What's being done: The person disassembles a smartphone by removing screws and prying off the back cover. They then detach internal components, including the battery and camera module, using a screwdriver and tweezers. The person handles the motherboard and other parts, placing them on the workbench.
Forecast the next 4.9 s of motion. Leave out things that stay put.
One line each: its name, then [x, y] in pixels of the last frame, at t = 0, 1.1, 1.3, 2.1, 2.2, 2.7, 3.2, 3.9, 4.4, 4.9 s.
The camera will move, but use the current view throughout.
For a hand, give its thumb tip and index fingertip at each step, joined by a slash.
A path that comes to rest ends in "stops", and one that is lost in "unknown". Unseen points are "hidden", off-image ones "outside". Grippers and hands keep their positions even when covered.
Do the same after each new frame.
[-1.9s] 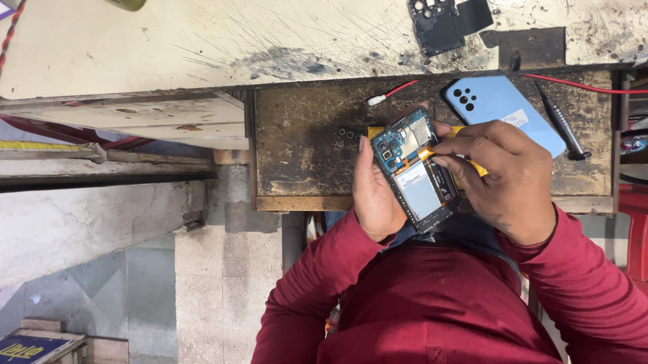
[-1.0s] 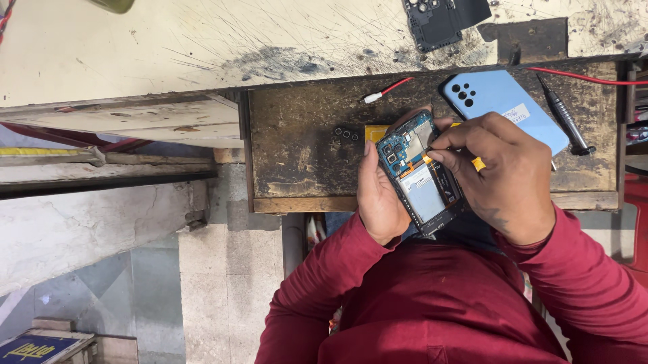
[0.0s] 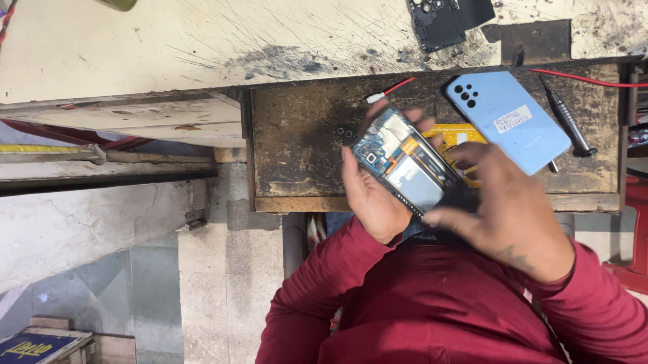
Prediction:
opened smartphone with exposed circuit board and battery: [409, 166] [428, 153] stops
light blue phone back cover: [507, 120] [507, 120] [507, 120] [535, 108] [538, 109] [487, 116] [389, 116] [327, 103] stops
black and silver precision screwdriver: [568, 119] [568, 119] [568, 119] [568, 119] [568, 119] [568, 119] [568, 119] [568, 112] [570, 120] [601, 145]
left hand: [338, 147]/[386, 106] [399, 149]/[392, 139] [401, 143]/[394, 136] [371, 136]/[368, 133] [370, 139]/[366, 135] [349, 136]/[343, 117] [332, 123]/[314, 93] [294, 115]/[267, 94] [303, 116]/[278, 92] [421, 188]/[423, 128]
right hand: [429, 216]/[461, 151] [457, 190]/[471, 130] [457, 191]/[468, 135] [530, 160]/[560, 119] [534, 155]/[572, 117] [501, 171]/[524, 123] [414, 162]/[406, 119] [556, 148]/[575, 136] [572, 134]/[585, 118] [588, 150]/[583, 134]

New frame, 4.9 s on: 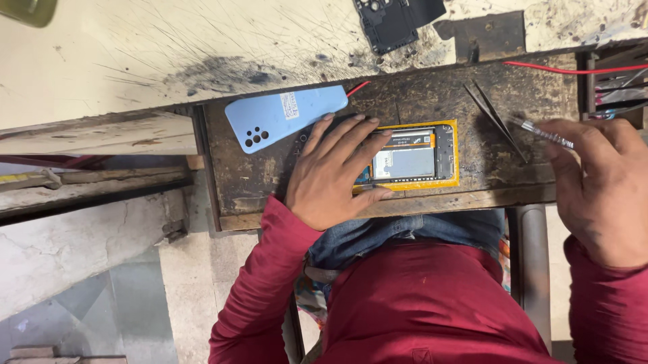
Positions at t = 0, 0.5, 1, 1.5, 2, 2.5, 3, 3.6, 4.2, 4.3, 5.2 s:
black and silver precision screwdriver: [559, 140] [504, 153] [489, 148] [492, 147] [494, 145] [497, 143] [520, 142] [506, 166] [483, 167] stops
left hand: [389, 193]/[384, 132] [387, 188]/[381, 130] [386, 187]/[381, 130] [387, 179]/[381, 125] [386, 183]/[379, 125] [385, 188]/[381, 133] [433, 167]/[434, 141] [425, 176]/[423, 142] [503, 320]/[559, 338] outside [425, 184]/[429, 155]
right hand: [548, 144]/[541, 128] [503, 160]/[498, 138] [493, 171]/[484, 157] [495, 143]/[481, 131] [492, 149]/[467, 134] [496, 153]/[472, 136] [517, 155]/[491, 137] [519, 169]/[495, 153] [491, 181]/[488, 166] [499, 176]/[502, 164] [492, 179]/[467, 161]

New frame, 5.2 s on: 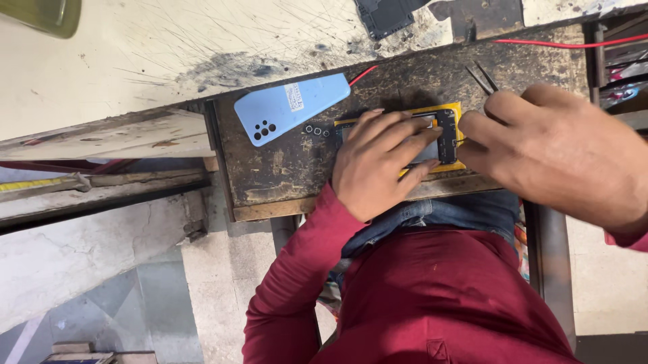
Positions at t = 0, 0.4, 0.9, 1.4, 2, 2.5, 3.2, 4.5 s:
black and silver precision screwdriver: [484, 139] [488, 138] [529, 133] [518, 159] [501, 165] [480, 158] hidden [534, 150]
left hand: [432, 163]/[434, 134] [432, 161]/[430, 138] [455, 152]/[454, 139] [453, 136]/[455, 130] [367, 148]/[356, 144] [302, 141]/[291, 145] [317, 142]/[312, 133] [448, 169]/[452, 157]
right hand: [500, 154]/[474, 138] [511, 151]/[494, 134] [532, 140]/[512, 125] [513, 164]/[507, 149] [528, 180]/[510, 166] [502, 177]/[496, 169] [503, 178]/[485, 158] [535, 167]/[495, 148]

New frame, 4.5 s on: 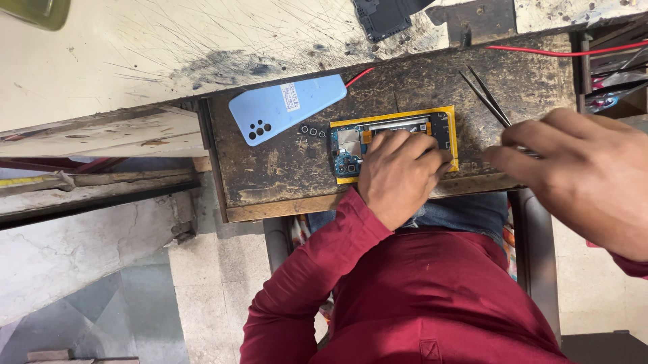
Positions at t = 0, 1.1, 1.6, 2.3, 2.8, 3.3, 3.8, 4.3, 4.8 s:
black and silver precision screwdriver: [526, 153] [485, 148] [483, 149] hidden hidden hidden hidden hidden [469, 152]
left hand: [443, 170]/[447, 159] [296, 150]/[290, 150] [299, 151]/[293, 149] [365, 160]/[359, 137] [377, 166]/[358, 122] [376, 167]/[359, 125] [376, 169]/[359, 126] [377, 167]/[362, 128] [405, 163]/[411, 156]
right hand: [528, 169]/[489, 151] [482, 153]/[476, 136] [478, 154]/[476, 141] [477, 158]/[478, 149] [473, 152]/[468, 141] [476, 157]/[461, 139] [484, 151]/[479, 139] [499, 154]/[462, 141] [475, 163]/[463, 144]

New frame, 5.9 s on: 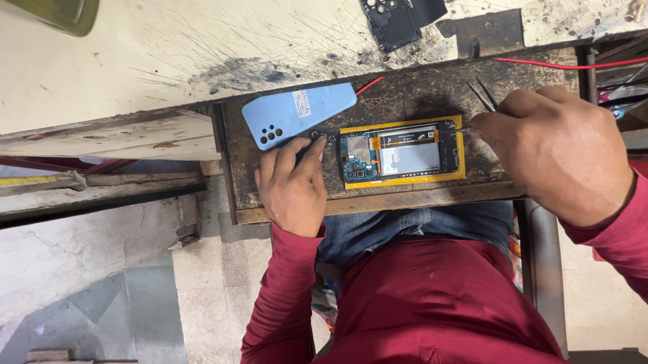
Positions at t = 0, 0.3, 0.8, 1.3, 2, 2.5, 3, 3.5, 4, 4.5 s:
black and silver precision screwdriver: [489, 130] hidden hidden hidden hidden hidden hidden hidden [494, 132] [507, 126]
left hand: [314, 163]/[321, 140] [341, 161]/[330, 137] [372, 187]/[337, 126] [371, 186]/[340, 128] [368, 186]/[340, 129] [363, 178]/[339, 124] [364, 177]/[341, 121] [371, 179]/[348, 127] [422, 147]/[420, 143] [422, 156]/[421, 138]
right hand: [509, 138]/[479, 122] [492, 144]/[468, 132] [487, 134]/[484, 124] [480, 135]/[472, 120] [484, 140]/[457, 124] [459, 133]/[458, 128] [463, 128]/[442, 116] [496, 129]/[456, 118] [486, 147]/[475, 125] [491, 140]/[492, 119]

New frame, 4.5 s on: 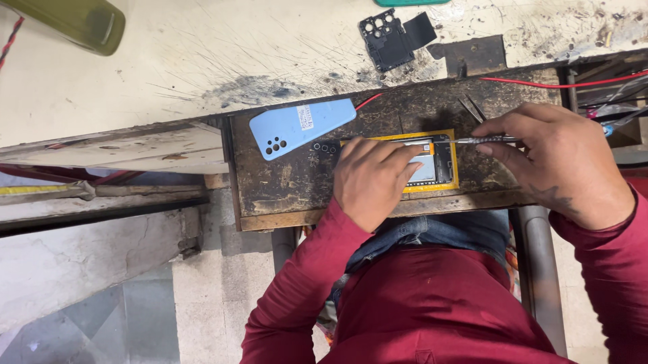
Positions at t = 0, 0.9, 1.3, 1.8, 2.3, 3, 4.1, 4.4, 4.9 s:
black and silver precision screwdriver: [497, 139] [521, 147] [515, 151] [500, 143] [494, 138] hidden hidden hidden hidden
left hand: [419, 166]/[417, 149] [435, 139]/[435, 135] [335, 154]/[325, 157] [369, 188]/[346, 143] [370, 194]/[350, 141] [371, 193]/[350, 141] [338, 31]/outside outside outside
right hand: [483, 151]/[483, 132] [510, 149]/[516, 138] [503, 150]/[508, 145] [493, 145]/[491, 131] [488, 142]/[487, 127] [479, 139]/[473, 132] [485, 126]/[482, 117] [479, 133]/[468, 119] [490, 128]/[474, 110]

